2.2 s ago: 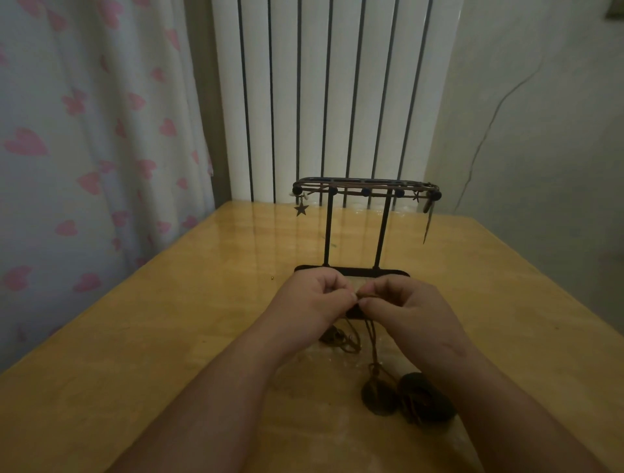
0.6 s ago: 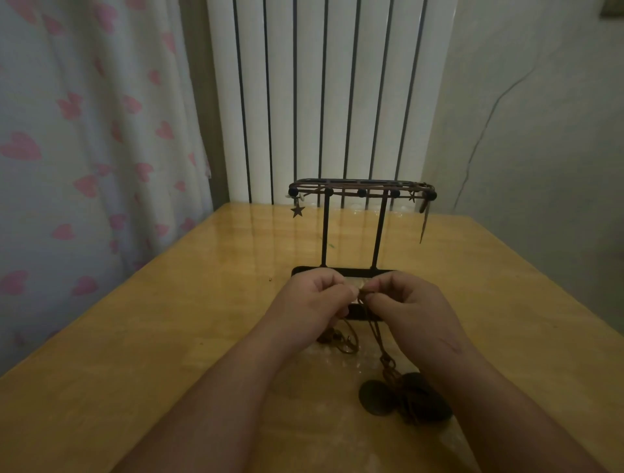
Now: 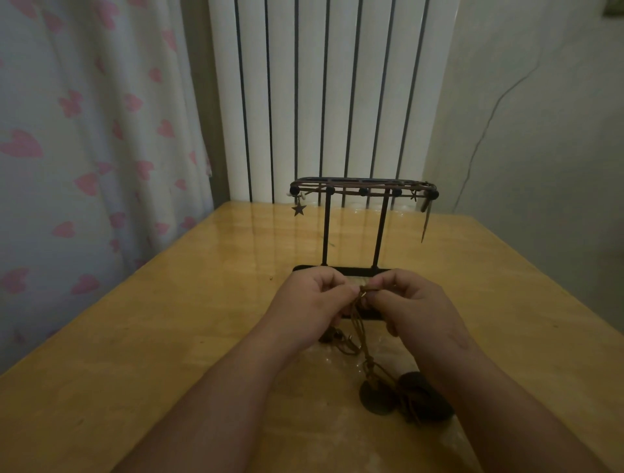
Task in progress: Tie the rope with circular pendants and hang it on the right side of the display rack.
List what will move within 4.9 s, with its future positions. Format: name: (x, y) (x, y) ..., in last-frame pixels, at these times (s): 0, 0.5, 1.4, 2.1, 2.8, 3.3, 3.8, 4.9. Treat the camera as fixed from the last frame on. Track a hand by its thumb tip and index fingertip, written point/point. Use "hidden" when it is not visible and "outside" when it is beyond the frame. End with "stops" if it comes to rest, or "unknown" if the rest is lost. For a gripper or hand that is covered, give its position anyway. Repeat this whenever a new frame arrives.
brown cord with circular pendants: (370, 361) (372, 352) (378, 352) (379, 351) (377, 351) (371, 358) (370, 354) (364, 350)
left hand: (357, 283)/(362, 296) (345, 277)/(354, 287) (341, 279)/(350, 295) (338, 282)/(348, 292) (349, 284)/(352, 293) (347, 285)/(355, 292) (336, 286)/(346, 295) (330, 278)/(337, 281)
right hand: (367, 289)/(362, 291) (366, 289)/(378, 280) (366, 287)/(360, 293) (364, 284)/(355, 294) (363, 285)/(357, 289) (357, 286)/(349, 269) (387, 283)/(374, 262) (362, 281)/(355, 289)

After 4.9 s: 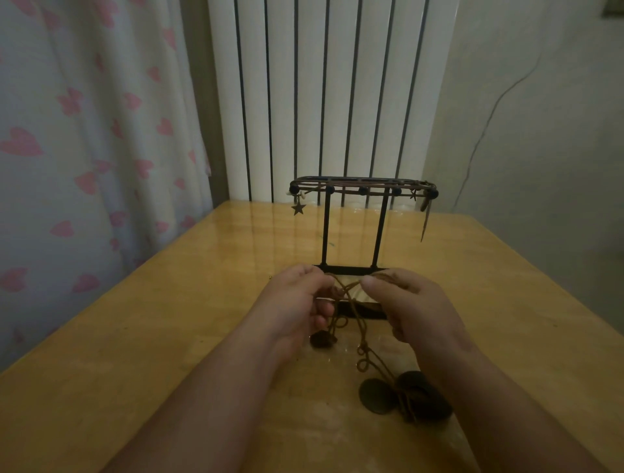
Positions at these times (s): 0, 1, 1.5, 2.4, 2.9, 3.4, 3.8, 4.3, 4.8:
brown cord with circular pendants: (364, 349) (361, 354) (360, 358) (359, 345) (349, 343) (357, 336) (352, 332) (376, 336) (360, 321)
left hand: (330, 278)/(336, 281) (332, 278)/(341, 278) (328, 280)/(338, 281) (315, 288)/(322, 271) (313, 271)/(326, 268) (330, 273)/(341, 278) (326, 269)/(337, 271) (311, 252)/(323, 259) (333, 274)/(338, 247)
right hand: (362, 280)/(355, 289) (359, 288)/(363, 261) (376, 269)/(364, 277) (400, 273)/(396, 272) (415, 261)/(418, 272) (389, 263)/(381, 261) (375, 285)/(363, 272) (359, 300)/(354, 292) (371, 281)/(358, 286)

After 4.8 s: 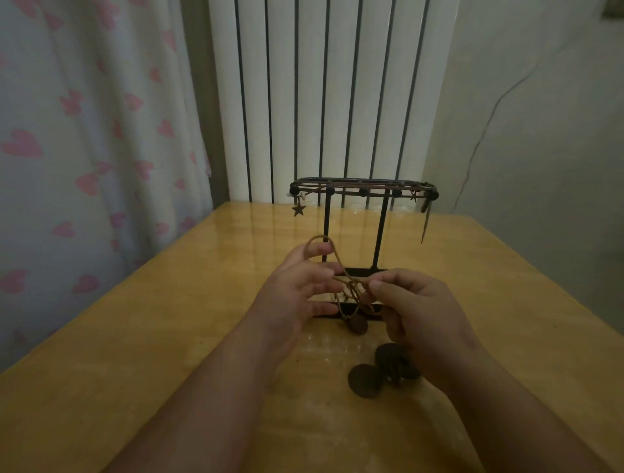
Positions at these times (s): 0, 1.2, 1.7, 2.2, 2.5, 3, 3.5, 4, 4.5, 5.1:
brown cord with circular pendants: (361, 322) (366, 332) (365, 338) (366, 339) (368, 337) (369, 337) (373, 333) (377, 332) (367, 334) (370, 330)
left hand: (334, 275)/(338, 248) (340, 282)/(353, 279) (344, 285)/(353, 285) (353, 274)/(349, 289) (347, 279)/(356, 292) (349, 283)/(356, 296) (349, 280)/(358, 281) (353, 299)/(363, 312) (333, 286)/(347, 297) (332, 271)/(341, 275)
right hand: (371, 282)/(359, 287) (370, 280)/(382, 266) (353, 292)/(349, 287) (355, 295)/(360, 297) (360, 287)/(360, 294) (356, 284)/(354, 281) (370, 280)/(359, 285) (366, 287)/(359, 287) (392, 265)/(374, 270) (358, 284)/(358, 279)

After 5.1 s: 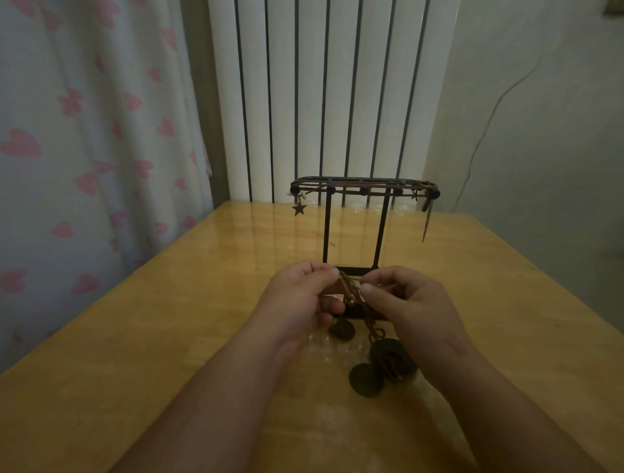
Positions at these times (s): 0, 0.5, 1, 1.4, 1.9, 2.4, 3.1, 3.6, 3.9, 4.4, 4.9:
brown cord with circular pendants: (371, 330) (373, 344) (370, 332) (370, 331) (364, 322) (351, 319) (352, 319) (351, 312) (349, 325) stops
left hand: (333, 270)/(342, 274) (333, 273)/(341, 279) (331, 276)/(342, 280) (327, 273)/(336, 276) (314, 272)/(322, 274) (326, 278)/(324, 266) (337, 272)/(349, 277) (329, 260)/(333, 245) (327, 261)/(331, 241) (336, 270)/(337, 246) (353, 299)/(358, 272)
right hand: (359, 284)/(359, 279) (339, 312)/(355, 306) (379, 255)/(356, 290) (372, 263)/(356, 307) (382, 278)/(372, 295) (394, 264)/(371, 280) (389, 265)/(378, 275) (372, 277)/(362, 288) (349, 300)/(342, 307) (355, 287)/(342, 294) (359, 286)/(350, 296)

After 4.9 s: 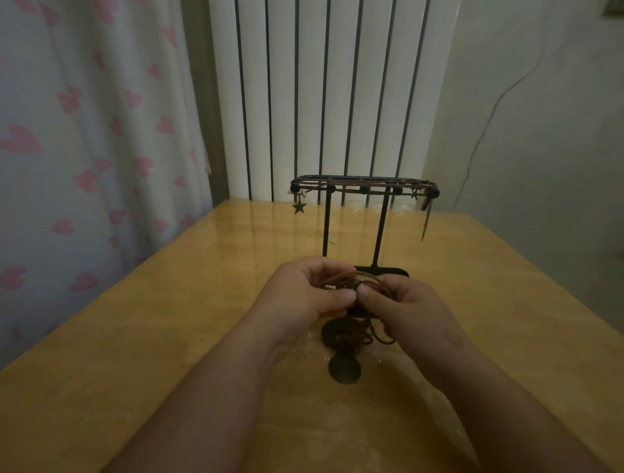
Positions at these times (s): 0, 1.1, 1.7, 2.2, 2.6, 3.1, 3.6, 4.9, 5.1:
brown cord with circular pendants: (351, 322) (351, 322) (352, 322) (355, 320) (355, 320) (349, 330) (349, 329) (358, 330) (358, 335)
left hand: (352, 297)/(358, 271) (344, 297)/(351, 272) (334, 290)/(351, 270) (343, 283)/(351, 272) (331, 265)/(344, 268) (317, 251)/(322, 262) (334, 290)/(357, 257) (316, 283)/(315, 238) (340, 305)/(367, 245)
right hand: (359, 284)/(350, 294) (361, 283)/(357, 287) (355, 297)/(351, 290) (372, 275)/(358, 291) (380, 266)/(363, 288) (396, 260)/(376, 277) (374, 270)/(357, 283) (391, 264)/(370, 277) (362, 295)/(356, 320)

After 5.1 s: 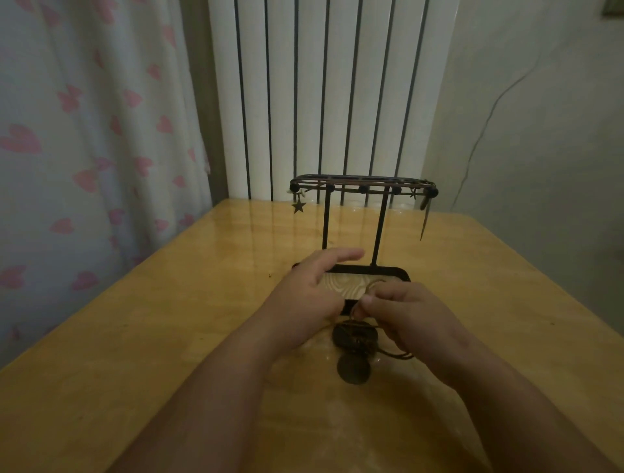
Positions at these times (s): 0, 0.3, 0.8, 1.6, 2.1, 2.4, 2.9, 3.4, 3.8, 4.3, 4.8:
brown cord with circular pendants: (357, 334) (359, 334) (364, 328) (353, 329) (349, 258) (352, 283) (335, 309) (334, 319) (346, 310) (346, 312) (348, 323)
left hand: (339, 303)/(366, 244) (355, 318)/(370, 253) (377, 333)/(380, 253) (306, 247)/(317, 245) (281, 236)/(287, 234) (304, 251)/(314, 277) (337, 267)/(341, 264) (321, 252)/(326, 250) (276, 232)/(280, 231) (292, 248)/(299, 252) (304, 283)/(297, 281)
right hand: (361, 294)/(355, 319) (374, 290)/(371, 318) (365, 294)/(363, 319) (386, 288)/(377, 280) (407, 281)/(405, 276) (416, 257)/(408, 262) (379, 280)/(370, 254) (338, 301)/(332, 314) (383, 296)/(372, 299) (396, 289)/(392, 295) (380, 310)/(390, 288)

